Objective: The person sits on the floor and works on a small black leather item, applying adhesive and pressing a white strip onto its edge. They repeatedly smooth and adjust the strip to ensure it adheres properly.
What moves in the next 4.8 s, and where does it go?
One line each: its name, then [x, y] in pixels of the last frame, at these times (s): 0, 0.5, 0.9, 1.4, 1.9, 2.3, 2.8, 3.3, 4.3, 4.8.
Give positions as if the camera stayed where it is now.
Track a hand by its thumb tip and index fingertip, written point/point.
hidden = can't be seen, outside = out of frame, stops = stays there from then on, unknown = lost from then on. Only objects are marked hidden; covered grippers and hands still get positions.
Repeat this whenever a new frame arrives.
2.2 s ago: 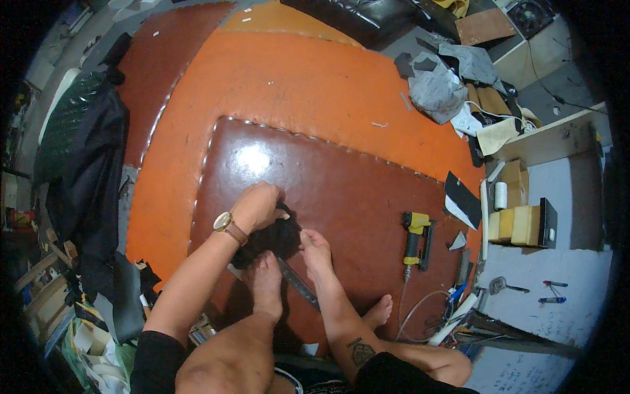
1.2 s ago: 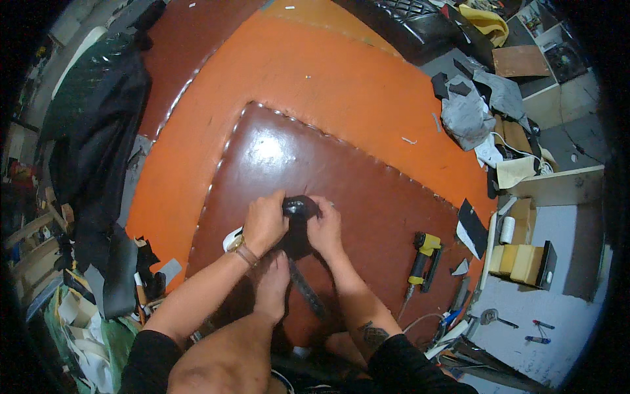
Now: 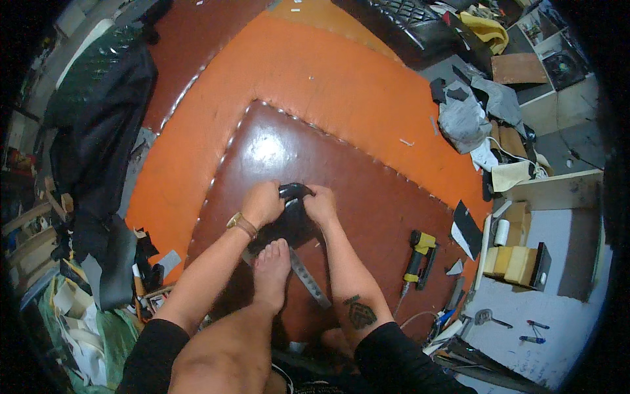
black leather pad with white foam backing: [288, 219] [287, 219] [287, 218] [289, 220] [292, 215] [279, 222] [312, 175] [317, 240] [305, 239] [307, 241]
left hand: [280, 200]/[275, 195] [277, 200]/[275, 193] [276, 201]/[274, 193] [277, 202]/[275, 195] [280, 194]/[276, 190] [267, 194]/[254, 185] [268, 192]/[258, 174] [302, 239]/[294, 201] [274, 237]/[276, 217] [294, 224]/[299, 215]
right hand: [305, 196]/[301, 191] [316, 221]/[310, 216] [314, 223]/[310, 219] [312, 223]/[309, 219] [315, 209]/[320, 201] [294, 203]/[296, 187] [348, 178]/[354, 167] [334, 258]/[345, 250] [325, 271]/[324, 253] [310, 275]/[315, 253]

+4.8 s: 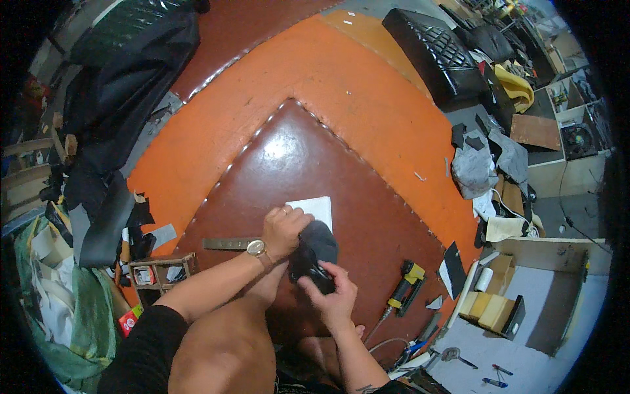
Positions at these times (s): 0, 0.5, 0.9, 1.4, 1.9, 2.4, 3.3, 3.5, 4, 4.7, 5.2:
black leather pad with white foam backing: [314, 247] [296, 256] [311, 254] [316, 272] [315, 280] [313, 274] [314, 275] [315, 274] [316, 274] [321, 276] [315, 272]
left hand: [303, 228]/[311, 221] [274, 238]/[282, 218] [292, 228]/[291, 220] [303, 246]/[299, 239] [308, 251]/[307, 243] [315, 240]/[310, 233] [314, 244]/[323, 230] [315, 241]/[334, 230] [309, 245]/[332, 231] [323, 248]/[334, 236] [307, 253]/[327, 235]
right hand: [310, 280]/[320, 261] [305, 241]/[321, 229] [320, 230]/[321, 232] [331, 244]/[335, 245] [337, 259]/[339, 249] [338, 242]/[340, 236] [337, 241]/[340, 237] [339, 237]/[343, 231] [340, 247]/[353, 242] [328, 295]/[328, 294] [324, 268]/[342, 232]

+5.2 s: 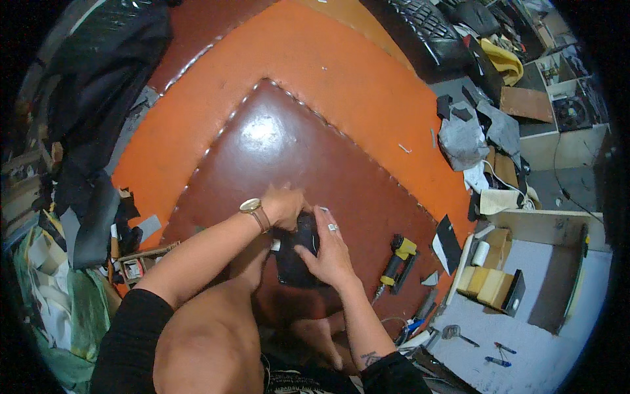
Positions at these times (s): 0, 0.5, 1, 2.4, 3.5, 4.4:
left hand: [289, 233]/[309, 213] [288, 234]/[284, 212] [289, 228]/[286, 220] [280, 224]/[284, 214] [281, 223]/[285, 214] [307, 228]/[315, 211]
right hand: [306, 247]/[321, 208] [303, 228]/[302, 214] [304, 222]/[296, 211] [295, 202]/[301, 199] [314, 217]/[319, 217] [322, 214]/[325, 209]

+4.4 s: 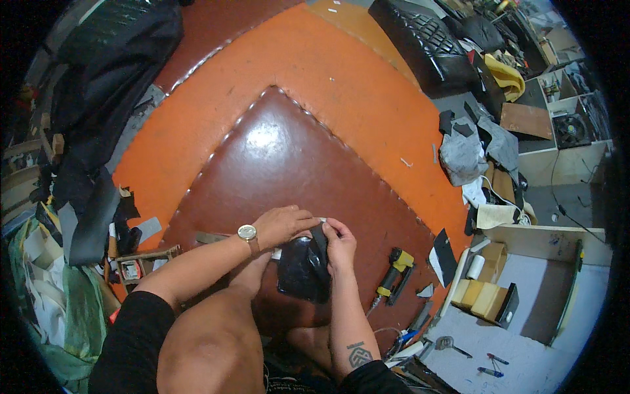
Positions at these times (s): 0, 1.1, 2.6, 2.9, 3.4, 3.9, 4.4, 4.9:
black leather pad with white foam backing: [303, 263] [302, 256] [307, 258] [308, 250] [307, 258] [322, 210] [319, 226] [303, 236]
left hand: [309, 237]/[318, 222] [314, 215]/[309, 212] [317, 271]/[329, 249] [296, 287]/[314, 274] [311, 230]/[313, 212] [272, 223]/[280, 160] [269, 200]/[265, 175] [284, 192]/[268, 195]
right hand: [324, 224]/[326, 220] [319, 221]/[312, 219] [327, 253]/[327, 256] [330, 246]/[334, 252] [324, 272]/[317, 277] [371, 248]/[379, 224] [372, 239]/[375, 219] [343, 226]/[340, 220]

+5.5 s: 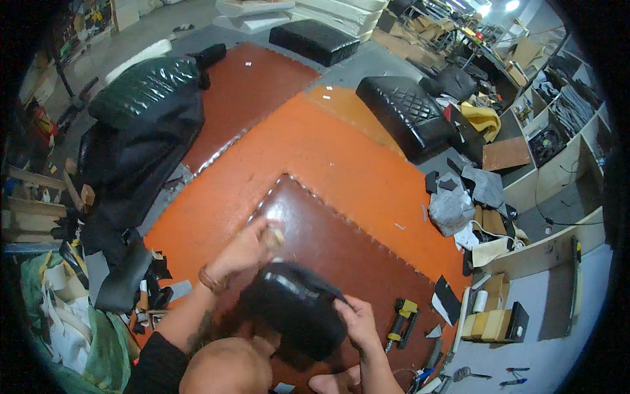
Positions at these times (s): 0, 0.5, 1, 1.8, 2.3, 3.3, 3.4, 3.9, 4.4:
black leather pad with white foam backing: [295, 308] [342, 276] [313, 267] [313, 273] [307, 272] [308, 272] [308, 272] [312, 270] [312, 266]
left hand: [280, 239]/[279, 226] [314, 331]/[326, 248] [295, 273]/[291, 243] [296, 278]/[297, 269] [294, 277]/[292, 270] [299, 281]/[299, 268] [304, 283]/[303, 267] [318, 270]/[310, 262] [325, 272]/[315, 270]
right hand: [337, 300]/[330, 297] [339, 302]/[331, 293] [294, 276]/[293, 282] [281, 305]/[289, 287] [277, 298]/[282, 289] [276, 288]/[275, 282] [281, 300]/[282, 291] [291, 299]/[306, 280] [317, 273]/[310, 261]

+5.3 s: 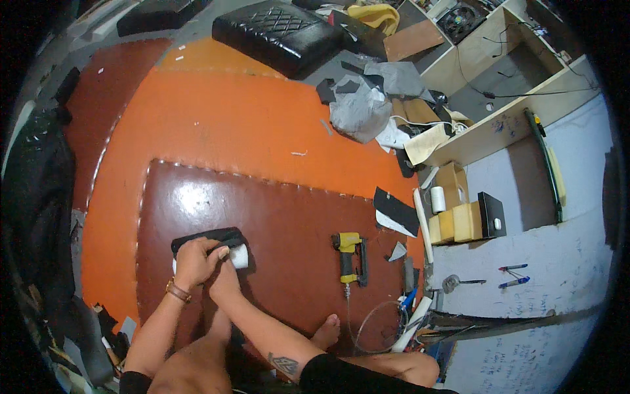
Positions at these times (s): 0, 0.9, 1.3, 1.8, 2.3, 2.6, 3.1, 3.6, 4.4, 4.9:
left hand: [225, 251]/[220, 247] [232, 258]/[226, 252] [238, 255]/[227, 249] [244, 251]/[240, 241] [246, 254]/[243, 247] [244, 252]/[242, 242] [244, 255]/[240, 244] [225, 249]/[225, 240] [222, 259]/[223, 247] [223, 257]/[227, 249]
right hand: [203, 265]/[208, 251] [206, 274]/[209, 262] [227, 282]/[228, 259] [229, 275]/[241, 256] [224, 258]/[228, 259] [225, 281]/[233, 273] [229, 263]/[237, 258] [210, 292]/[222, 275] [203, 273]/[204, 264] [200, 274]/[199, 253]

